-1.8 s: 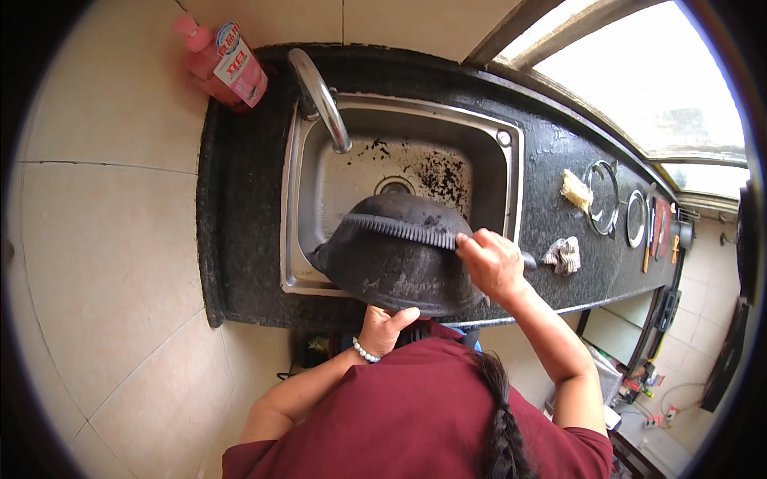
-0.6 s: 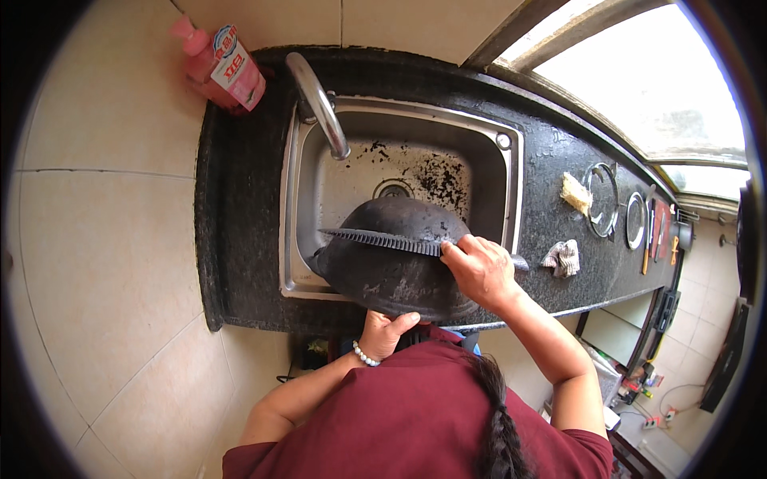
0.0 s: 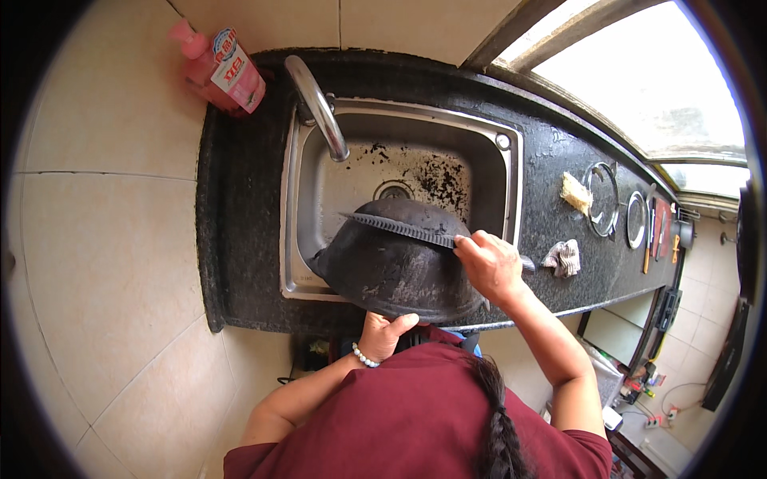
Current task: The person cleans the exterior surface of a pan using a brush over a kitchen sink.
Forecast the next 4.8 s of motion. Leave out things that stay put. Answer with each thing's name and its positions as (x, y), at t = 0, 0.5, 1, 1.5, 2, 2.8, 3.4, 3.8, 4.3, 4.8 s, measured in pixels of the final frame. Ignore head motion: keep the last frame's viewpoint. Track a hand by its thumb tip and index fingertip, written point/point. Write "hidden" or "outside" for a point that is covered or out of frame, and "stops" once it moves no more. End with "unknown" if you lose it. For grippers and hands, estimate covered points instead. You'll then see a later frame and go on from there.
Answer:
black knife with ribbed blade: (434, 237) (413, 294) (433, 255) (433, 272) (420, 269) (424, 259) (425, 279) (435, 257) (421, 301) (430, 285)
left hand: (413, 317)/(415, 296) (410, 319)/(409, 293) (407, 318)/(406, 293) (390, 322)/(395, 290) (389, 324)/(391, 297) (386, 333)/(388, 299) (387, 327)/(385, 293) (385, 328)/(386, 296) (380, 321)/(385, 286) (388, 322)/(396, 291)
right hand: (463, 254)/(462, 246) (444, 295)/(444, 287) (462, 267)/(462, 259) (462, 292)/(464, 278) (451, 265)/(456, 267) (452, 241)/(461, 250) (452, 259)/(462, 269) (471, 250)/(476, 257) (450, 282)/(456, 291) (461, 267)/(468, 277)

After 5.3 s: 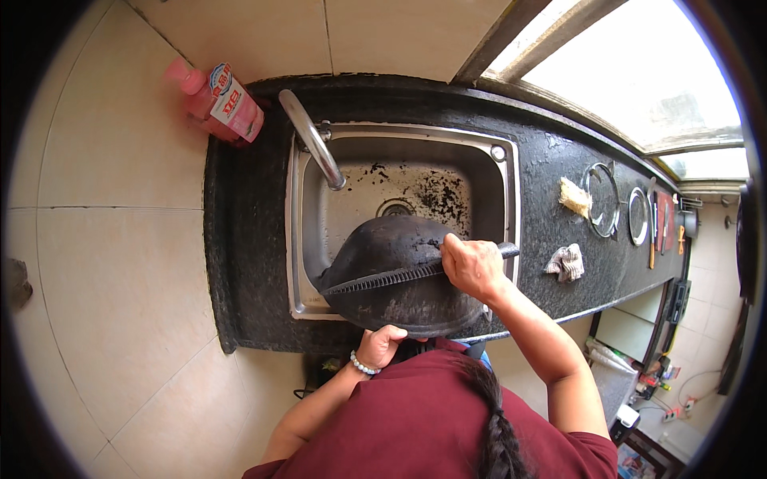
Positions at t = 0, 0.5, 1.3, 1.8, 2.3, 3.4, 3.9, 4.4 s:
black knife with ribbed blade: (422, 272) (429, 251) (419, 275) (427, 286) (430, 286) (422, 250) (430, 232) (421, 286)
left hand: (399, 335)/(407, 303) (400, 343)/(406, 312) (399, 344)/(397, 329) (399, 353)/(398, 317) (398, 350)/(399, 325) (388, 351)/(388, 316) (388, 346)/(387, 311) (382, 347)/(391, 314)
right hand: (445, 247)/(454, 254) (456, 235)/(464, 239) (440, 249)/(451, 251) (439, 245)/(457, 249) (437, 242)/(454, 247) (438, 217)/(449, 228) (463, 233)/(470, 229) (444, 286)/(455, 290)

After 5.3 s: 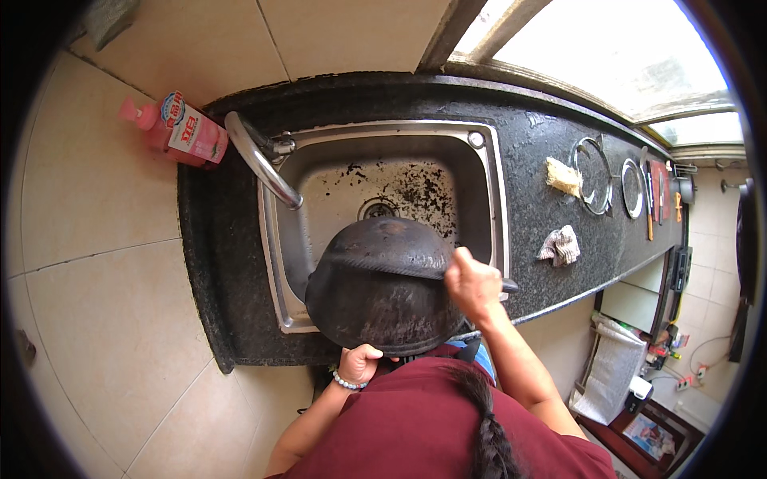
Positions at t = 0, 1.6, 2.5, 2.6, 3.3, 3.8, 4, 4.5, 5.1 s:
black wok pan: (383, 285) (381, 275) (388, 261) (388, 262) (391, 260) (396, 263) stops
black knife with ribbed blade: (422, 272) (402, 285) (415, 280) (416, 274) (444, 275) (436, 288) (427, 304) (424, 304) (436, 307)
left hand: (374, 353)/(375, 316) (398, 335)/(408, 319) (439, 311)/(444, 302) (439, 311)/(443, 300) (412, 312)/(414, 290) (420, 320)/(423, 297) (424, 322)/(427, 300) stops
right hand: (454, 262)/(458, 262) (430, 256)/(437, 265) (442, 272)/(448, 278) (446, 264)/(451, 271) (469, 281)/(481, 285) (456, 291)/(470, 288) (451, 300)/(464, 296) (446, 303)/(460, 300) (459, 306)/(472, 304)

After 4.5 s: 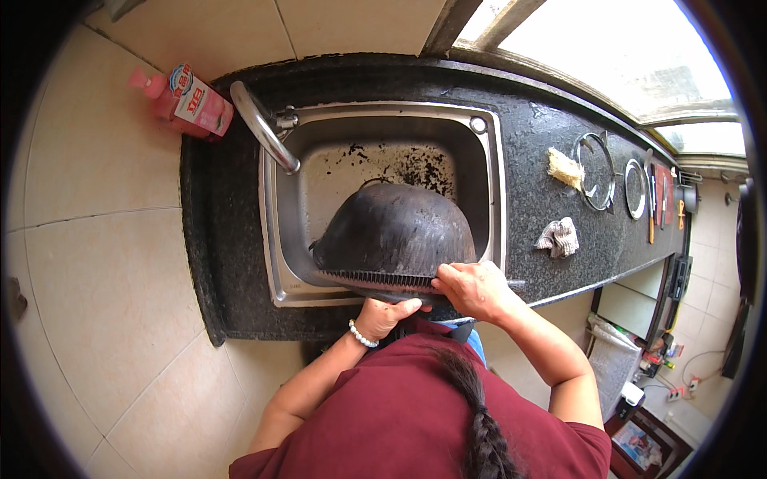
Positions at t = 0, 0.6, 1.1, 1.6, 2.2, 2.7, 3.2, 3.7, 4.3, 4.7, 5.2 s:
black knife with ribbed blade: (417, 284) (430, 288) (430, 279) (420, 276) (446, 268) (434, 285) (438, 280) (433, 288) (439, 288) (430, 293) (427, 291)
left hand: (417, 302)/(423, 282) (416, 299)/(422, 279) (419, 300)/(425, 282) (420, 300)/(427, 280) (413, 299)/(416, 278) (408, 301)/(411, 278) (405, 305)/(409, 279) (399, 304)/(400, 271) (402, 305)/(404, 274) (402, 304)/(403, 274) (406, 301)/(413, 284)
right hand: (439, 283)/(454, 281) (453, 288)/(465, 287) (448, 286)/(463, 285) (439, 280)/(456, 278) (467, 274)/(481, 273) (456, 283)/(471, 281) (461, 278)/(476, 276) (459, 279)/(474, 276) (462, 289)/(477, 287) (455, 290)/(471, 288) (447, 290)/(463, 286)

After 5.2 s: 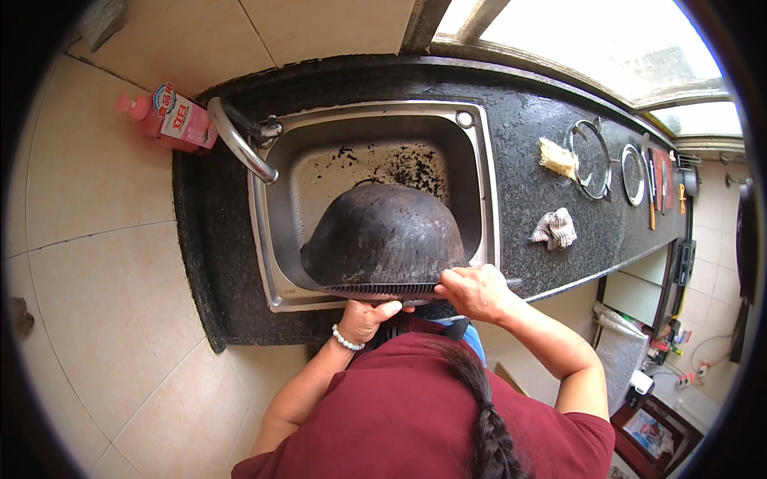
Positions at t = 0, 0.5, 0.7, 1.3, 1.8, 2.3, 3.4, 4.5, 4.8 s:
black wok pan: (383, 243) (383, 244) (383, 243) (384, 242) (384, 243) (386, 242) (377, 234) (354, 241) (360, 241)
black knife with ribbed blade: (418, 291) (417, 291) (422, 282) (418, 287) (413, 287) (430, 229) (415, 240) (431, 220) (411, 250)
left hand: (397, 302)/(403, 285) (399, 301)/(404, 282) (399, 301)/(403, 281) (399, 302)/(402, 283) (403, 302)/(406, 280) (414, 300)/(417, 278) (358, 266)/(365, 255) (380, 280)/(379, 268) (381, 281)/(378, 266)
right hand: (439, 289)/(455, 284) (440, 286)/(456, 283) (443, 281)/(458, 277) (440, 284)/(456, 279) (434, 285)/(451, 280) (441, 243)/(459, 243) (437, 243)/(453, 247) (448, 252)/(451, 241) (449, 274)/(444, 257)

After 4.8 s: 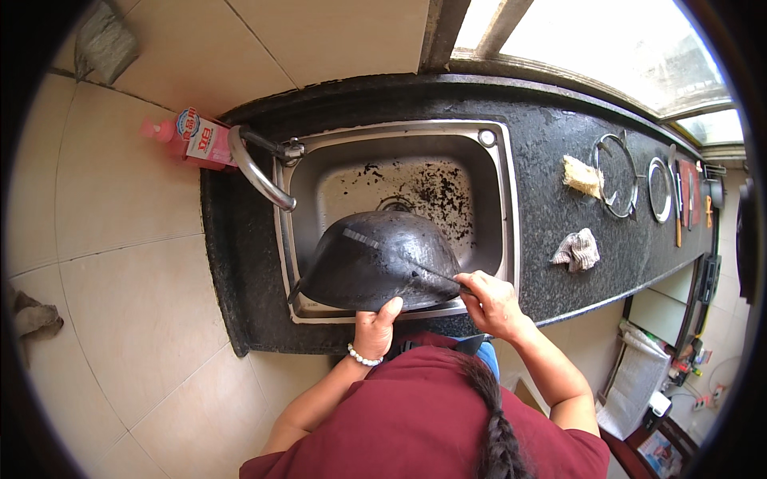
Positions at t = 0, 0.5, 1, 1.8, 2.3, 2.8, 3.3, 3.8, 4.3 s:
black knife with ribbed blade: (429, 272) (424, 307) (412, 274) (408, 279) (412, 303) (410, 307) (410, 281) (411, 289) (411, 310)
left hand: (398, 300)/(396, 285) (402, 311)/(396, 295) (407, 314)/(402, 296) (409, 315)/(403, 301) (405, 316)/(405, 309) (407, 321)/(404, 300) (407, 308)/(402, 298) (406, 315)/(402, 298) (405, 316)/(403, 308)
right hand: (465, 296)/(461, 279) (453, 287)/(461, 283) (440, 253)/(449, 254) (427, 249)/(439, 255) (434, 276)/(446, 282) (432, 270)/(445, 275) (425, 259)/(438, 262) (428, 260)/(441, 264) (432, 274)/(444, 275)

